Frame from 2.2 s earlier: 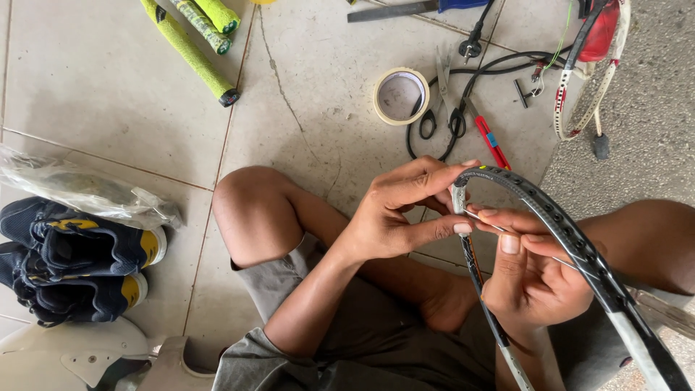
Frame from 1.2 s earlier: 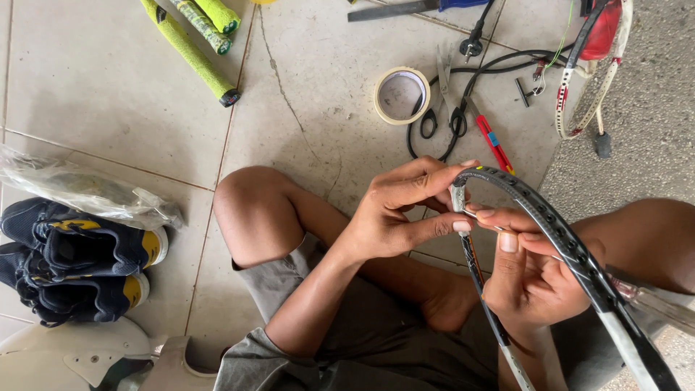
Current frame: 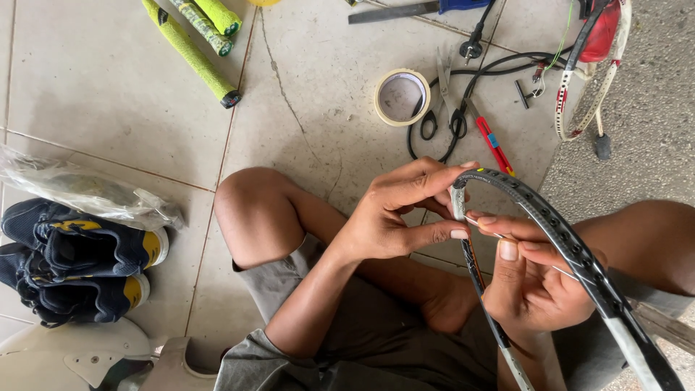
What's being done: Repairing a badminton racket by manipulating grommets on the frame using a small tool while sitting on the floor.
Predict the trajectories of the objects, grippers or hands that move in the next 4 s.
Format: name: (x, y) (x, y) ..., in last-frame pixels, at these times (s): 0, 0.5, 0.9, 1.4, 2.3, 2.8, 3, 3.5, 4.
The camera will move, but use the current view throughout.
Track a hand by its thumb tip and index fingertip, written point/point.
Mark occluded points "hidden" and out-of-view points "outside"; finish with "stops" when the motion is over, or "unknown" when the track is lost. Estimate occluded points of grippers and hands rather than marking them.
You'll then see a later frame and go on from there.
black, white and orange badminton racket: (564, 238) (574, 233) (573, 237) (569, 237) (563, 242) (561, 241) (559, 241) (559, 235) (607, 139)
small screwdriver with clear handle: (628, 304) (604, 295) (594, 289) (589, 287) (629, 308) (629, 304) (627, 305) hidden hidden
left hand: (463, 238)/(469, 170) (459, 245)/(468, 168) (459, 246)/(469, 169) (460, 243)/(468, 168) (455, 247)/(465, 170) (455, 245)/(465, 170) (455, 245)/(465, 170) (442, 233)/(453, 168) (411, 190)/(425, 147)
right hand: (508, 238)/(533, 244) (508, 235)/(536, 247) (509, 238)/(531, 245) (507, 237)/(529, 243) (507, 244)/(534, 253) (507, 244)/(529, 250) (507, 244)/(534, 253) (537, 197)/(549, 198) (414, 205)/(422, 211)

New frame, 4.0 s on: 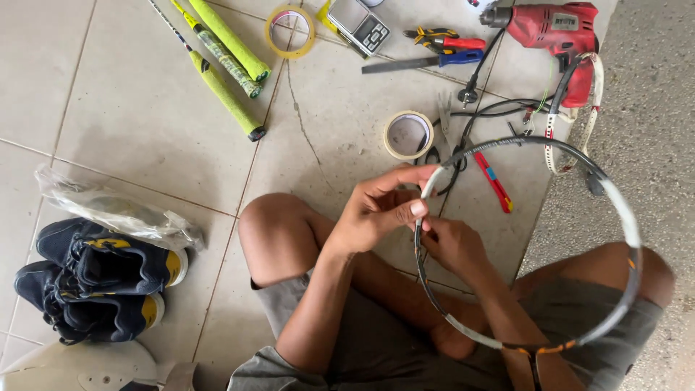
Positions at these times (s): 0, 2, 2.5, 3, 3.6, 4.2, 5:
black, white and orange badminton racket: (587, 163) (550, 152) (548, 157) (551, 160) (554, 164) (552, 163) (535, 148)
left hand: (424, 207)/(436, 171) (404, 158)/(417, 153) (401, 162)/(410, 156) (398, 166)/(405, 175) (397, 165)/(402, 183) (396, 164)/(400, 185) (396, 168)/(396, 189)

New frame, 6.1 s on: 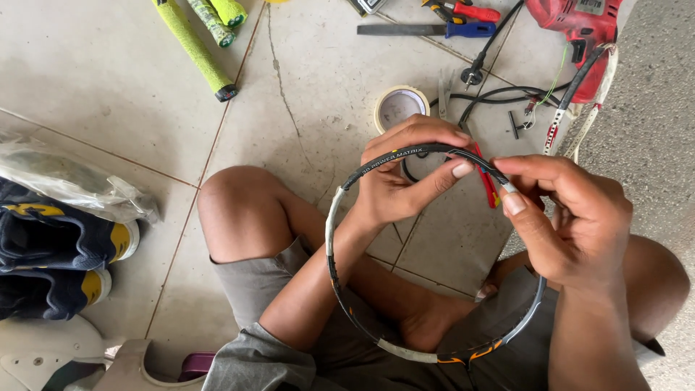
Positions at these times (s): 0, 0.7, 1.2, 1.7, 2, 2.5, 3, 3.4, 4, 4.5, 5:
black, white and orange badminton racket: (486, 166) (483, 169) (488, 168) (555, 166) (569, 177) (557, 196) (563, 190) (582, 180) (585, 180) (580, 179) (570, 181)
left hand: (469, 166)/(462, 142) (477, 181)/(461, 146) (479, 179)/(463, 143) (373, 117)/(394, 154) (396, 129)/(395, 184) (405, 133)/(403, 184) (395, 133)/(406, 186) (402, 189)/(411, 181) (411, 191)/(420, 179) (414, 185)/(416, 180) (417, 176)/(410, 184)
right hand: (510, 191)/(505, 164) (510, 195)/(500, 167) (505, 190)/(504, 169) (560, 189)/(577, 171) (571, 208)/(588, 190) (558, 234)/(579, 211) (565, 231)/(581, 206) (583, 211)/(592, 193) (587, 213)/(595, 195) (586, 213)/(593, 195) (575, 216)/(587, 197)

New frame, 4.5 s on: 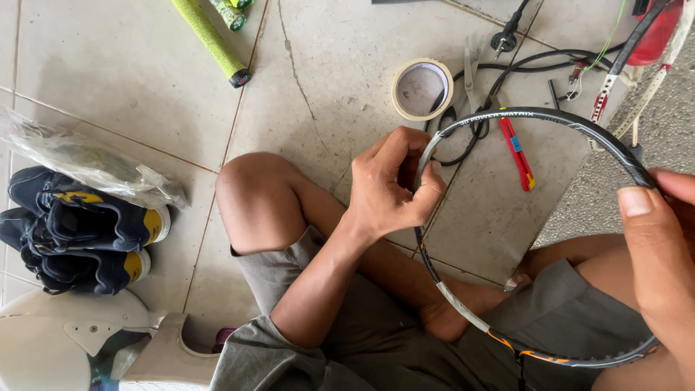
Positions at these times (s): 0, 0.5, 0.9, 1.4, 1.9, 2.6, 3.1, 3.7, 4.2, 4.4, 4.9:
black, white and orange badminton racket: (625, 157) (612, 160) (603, 160) (609, 149) (609, 150) (612, 158) (610, 158) (584, 134) (575, 159) (552, 164) (523, 171)
small screwdriver with clear handle: (418, 216) (418, 216) (418, 216) (418, 216) (418, 216) (418, 216) (418, 216) (428, 190) (437, 167) (526, 159) (502, 248)
left hand: (426, 169)/(427, 162) (428, 158)/(420, 168) (431, 146)/(407, 172) (427, 153)/(405, 177) (435, 160)/(413, 183) (441, 167)/(417, 189) (443, 167)/(416, 191) (419, 118)/(439, 120) (404, 123)/(423, 128) (394, 123)/(414, 131) (390, 121)/(405, 130)
right hand: (632, 198)/(644, 176) (618, 201)/(637, 178) (608, 199)/(626, 175) (600, 164)/(635, 163) (601, 156)/(639, 181) (585, 154)/(646, 189) (571, 150)/(652, 198) (441, 155)/(449, 157) (435, 171)/(435, 173) (479, 166)/(492, 162) (436, 211)/(435, 205)

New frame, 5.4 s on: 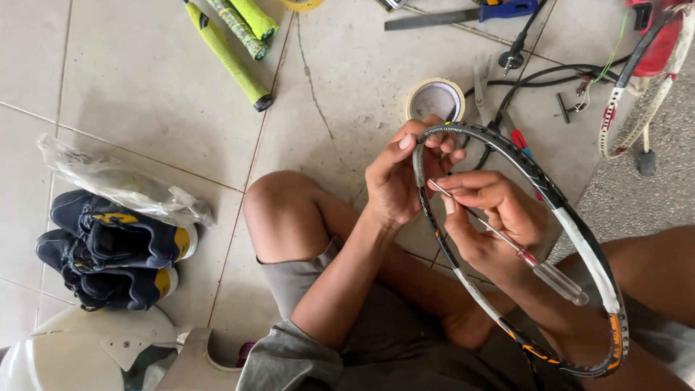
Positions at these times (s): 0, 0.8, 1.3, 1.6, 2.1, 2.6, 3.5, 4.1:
black, white and orange badminton racket: (540, 181) (549, 186) (552, 188) (548, 193) (551, 191) (549, 193) (558, 186) (514, 213)
small screwdriver with clear handle: (515, 248) (508, 234) (507, 234) (506, 235) (504, 235) (501, 236) (505, 235) (562, 246)
left hand: (411, 141)/(427, 148) (415, 142)/(433, 152) (410, 146)/(432, 137) (409, 147)/(430, 137) (410, 148)/(431, 140) (413, 148)/(426, 147) (416, 147)/(430, 148) (406, 156)/(420, 153)
right hand: (440, 197)/(453, 204) (439, 183)/(449, 195) (442, 185)/(453, 193) (439, 187)/(449, 192) (439, 184)/(448, 192) (433, 185)/(451, 199) (437, 185)/(450, 198) (528, 193)/(512, 188)

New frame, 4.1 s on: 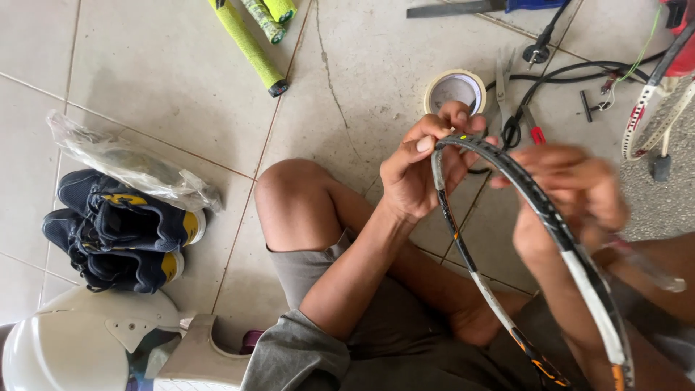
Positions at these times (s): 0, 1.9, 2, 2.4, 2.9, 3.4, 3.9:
black, white and orange badminton racket: (543, 209) (432, 210) (426, 213) (323, 242) (398, 161) (550, 274) (583, 230)
left hand: (431, 146)/(447, 142) (406, 138)/(424, 147) (399, 140)/(417, 151) (334, 135)/(381, 172) (399, 89)/(462, 65) (457, 163)/(486, 139) (554, 224)/(495, 205)

